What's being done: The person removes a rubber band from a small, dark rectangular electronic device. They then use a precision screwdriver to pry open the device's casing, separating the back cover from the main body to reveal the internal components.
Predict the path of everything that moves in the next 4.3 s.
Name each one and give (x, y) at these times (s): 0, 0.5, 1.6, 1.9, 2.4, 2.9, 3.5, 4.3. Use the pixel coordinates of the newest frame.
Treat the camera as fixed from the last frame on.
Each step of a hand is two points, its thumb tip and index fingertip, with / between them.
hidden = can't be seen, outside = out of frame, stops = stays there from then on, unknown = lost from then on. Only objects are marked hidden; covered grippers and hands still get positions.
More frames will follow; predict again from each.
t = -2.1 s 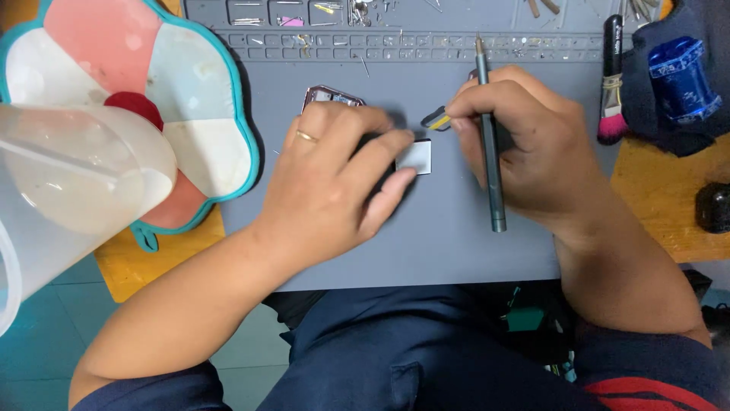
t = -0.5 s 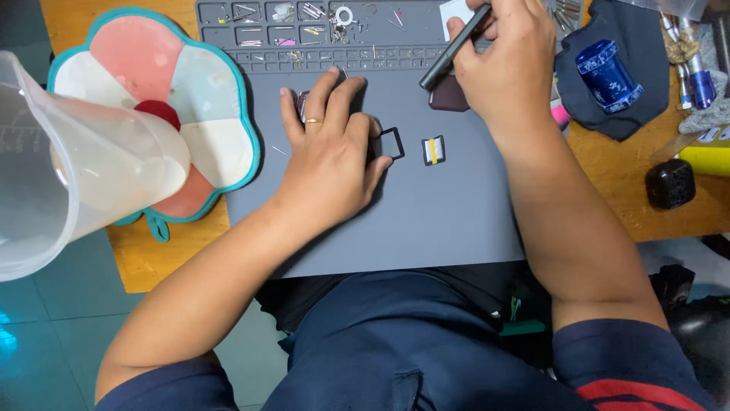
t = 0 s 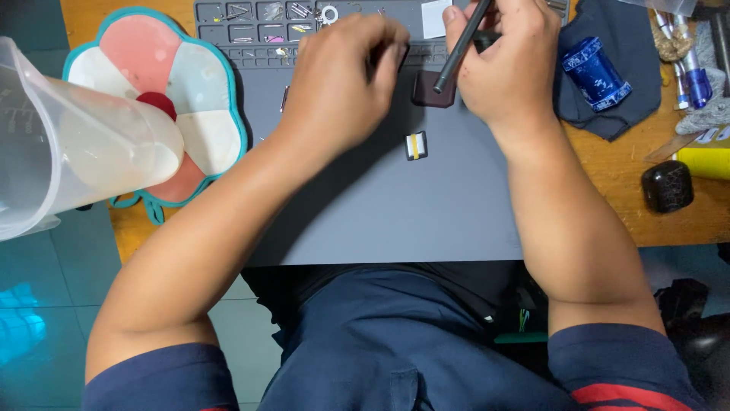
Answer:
dark gray precision screwdriver: (463, 43) (439, 81) (481, 44) stops
small rectangular display module: (416, 145) (416, 145) (380, 87) (390, 99) (391, 102) (389, 101) (386, 101) (390, 111)
yellow rubber band: (415, 145) (415, 145) (379, 89) (390, 100) (391, 102) (389, 101) (386, 101) (390, 114)
black rectangular screen frame: (403, 55) hidden (397, 24) stops
right hand: (451, 7)/(470, 22) (432, 67)/(436, 53) (413, 82)/(416, 76) (391, 90)/(397, 97) (400, 94)/(400, 97) (396, 90)/(397, 98) (395, 90)/(396, 97) (397, 103)/(403, 108)

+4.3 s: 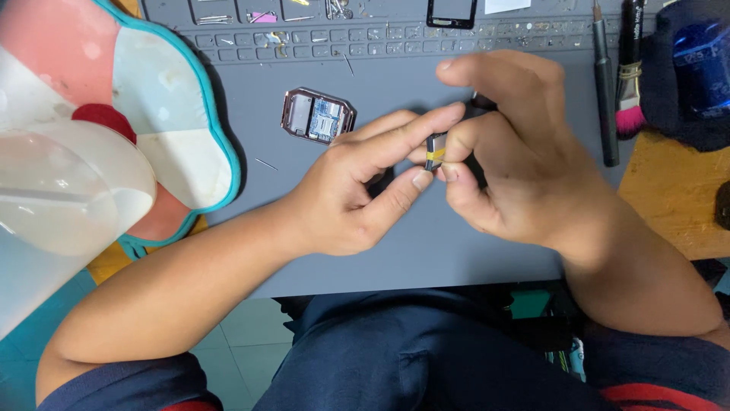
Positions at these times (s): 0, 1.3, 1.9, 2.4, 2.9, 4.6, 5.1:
small rectangular display module: (436, 150) (447, 146) (442, 161) (453, 170) (444, 120) outside outside
yellow rubber band: (436, 155) (451, 155) (546, 116) hidden hidden hidden hidden
open maroon device body with circuit board: (318, 116) (318, 116) (318, 116) (318, 116) (318, 116) (318, 116) (340, 116)
left hand: (428, 171)/(452, 107) (431, 161)/(430, 155) (432, 171)/(401, 185) (438, 198)/(418, 192) (405, 157)/(403, 154) (444, 254)/(412, 245) (349, 143)/(299, 131)
right hand: (458, 162)/(458, 155) (486, 163)/(487, 162) (549, 107)/(543, 107) unknown

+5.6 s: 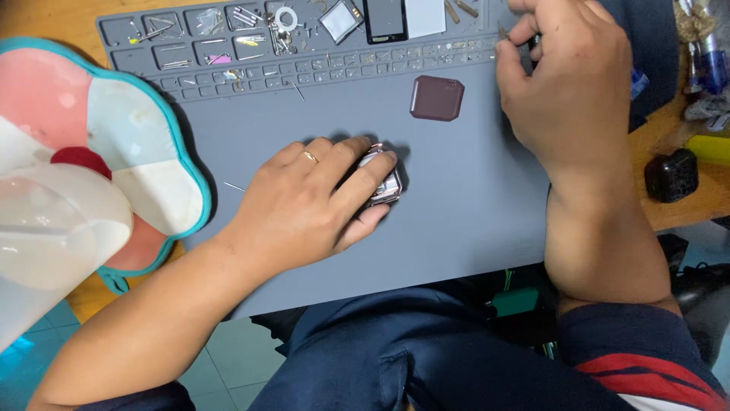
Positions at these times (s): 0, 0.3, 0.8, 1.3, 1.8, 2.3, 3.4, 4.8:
open maroon device body with circuit board: (382, 177) (383, 175) (382, 176) (381, 176) (380, 177) (380, 175) (378, 176) (359, 194)
left hand: (384, 199)/(390, 155) (384, 198)/(392, 155) (384, 199)/(389, 155) (381, 200)/(384, 157) (380, 201)/(385, 158) (381, 203)/(385, 158) (381, 205)/(384, 159) (359, 161)/(370, 154)
right hand: (508, 43)/(512, 20) (542, 5)/(532, 14) (494, 4)/(481, 34) outside/(531, 44) (463, 18)/(473, 35) (460, 10)/(473, 38) (460, 5)/(476, 19) (382, 159)/(388, 100)

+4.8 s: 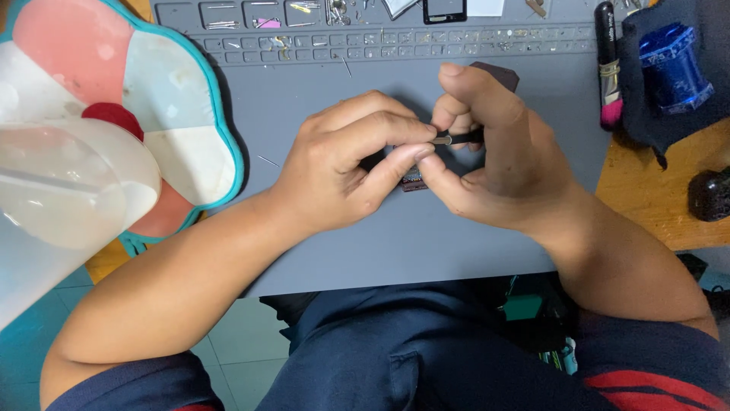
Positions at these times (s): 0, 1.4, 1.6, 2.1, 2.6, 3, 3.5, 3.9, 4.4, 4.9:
dark gray precision screwdriver: (468, 137) (537, 129) (517, 125) (529, 125) (525, 131) (523, 143) (518, 134) (504, 108) (516, 109) (521, 120)
open maroon device body with circuit board: (413, 179) (422, 160) (423, 160) (423, 142) stops
left hand: (418, 145)/(429, 138) (434, 180)/(403, 121) (423, 201)/(404, 123) (434, 192)/(418, 131) (431, 192)/(416, 131) stops
right hand: (428, 146)/(455, 81) (533, 149)/(538, 110) (469, 128)/(473, 106) (461, 128)/(469, 117) (456, 133)/(470, 115) (450, 139)/(471, 131) (451, 139)/(469, 121) (464, 129)/(466, 82) (494, 126)/(534, 41) (487, 142)/(497, 83)

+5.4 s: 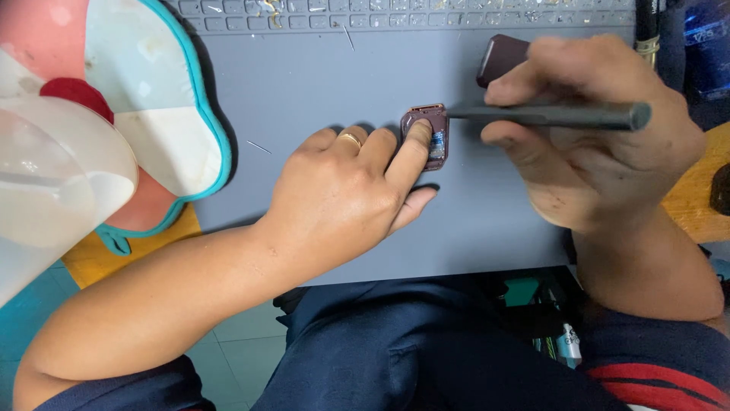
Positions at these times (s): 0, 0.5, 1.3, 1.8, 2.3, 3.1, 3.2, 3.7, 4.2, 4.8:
dark gray precision screwdriver: (546, 115) (550, 98) (544, 123) (561, 86) (563, 83) (539, 100) (540, 100) (535, 104) (535, 102) (511, 132)
left hand: (432, 187)/(417, 124) (434, 187)/(415, 125) (442, 191)/(423, 124) (440, 188)/(424, 123) (440, 188)/(421, 125) (432, 197)/(429, 129) (432, 198)/(429, 129) (432, 200)/(428, 130) stops
right hand: (496, 127)/(549, 48) (496, 129)/(513, 58) (493, 135)/(520, 62) (505, 118)/(545, 30) (507, 104)/(551, 27) (491, 117)/(536, 57) (493, 117)/(538, 57) (485, 120)/(532, 69) (482, 119)/(536, 77) (463, 139)/(490, 98)

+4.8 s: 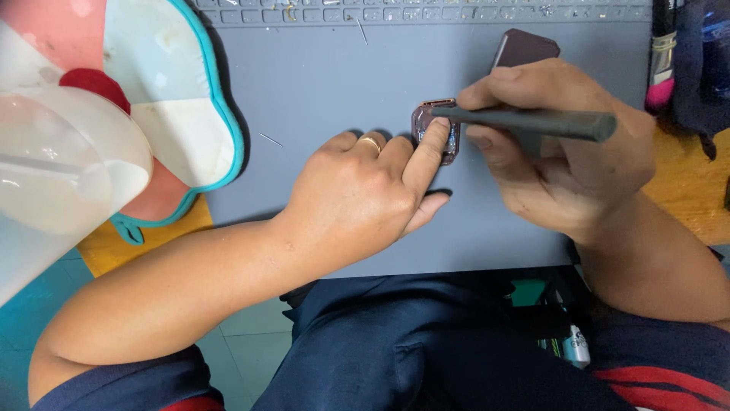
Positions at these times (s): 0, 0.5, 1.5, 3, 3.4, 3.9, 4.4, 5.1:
dark gray precision screwdriver: (525, 120) (505, 123) (511, 132) (533, 114) (533, 116) (531, 96) (536, 97) (530, 104)
right hand: (476, 128)/(504, 85) (476, 135)/(513, 54) (465, 137)/(481, 88) (469, 132)/(504, 71) (469, 131)/(500, 64) (486, 119)/(506, 69) (485, 121)/(523, 53) (481, 129)/(519, 54)

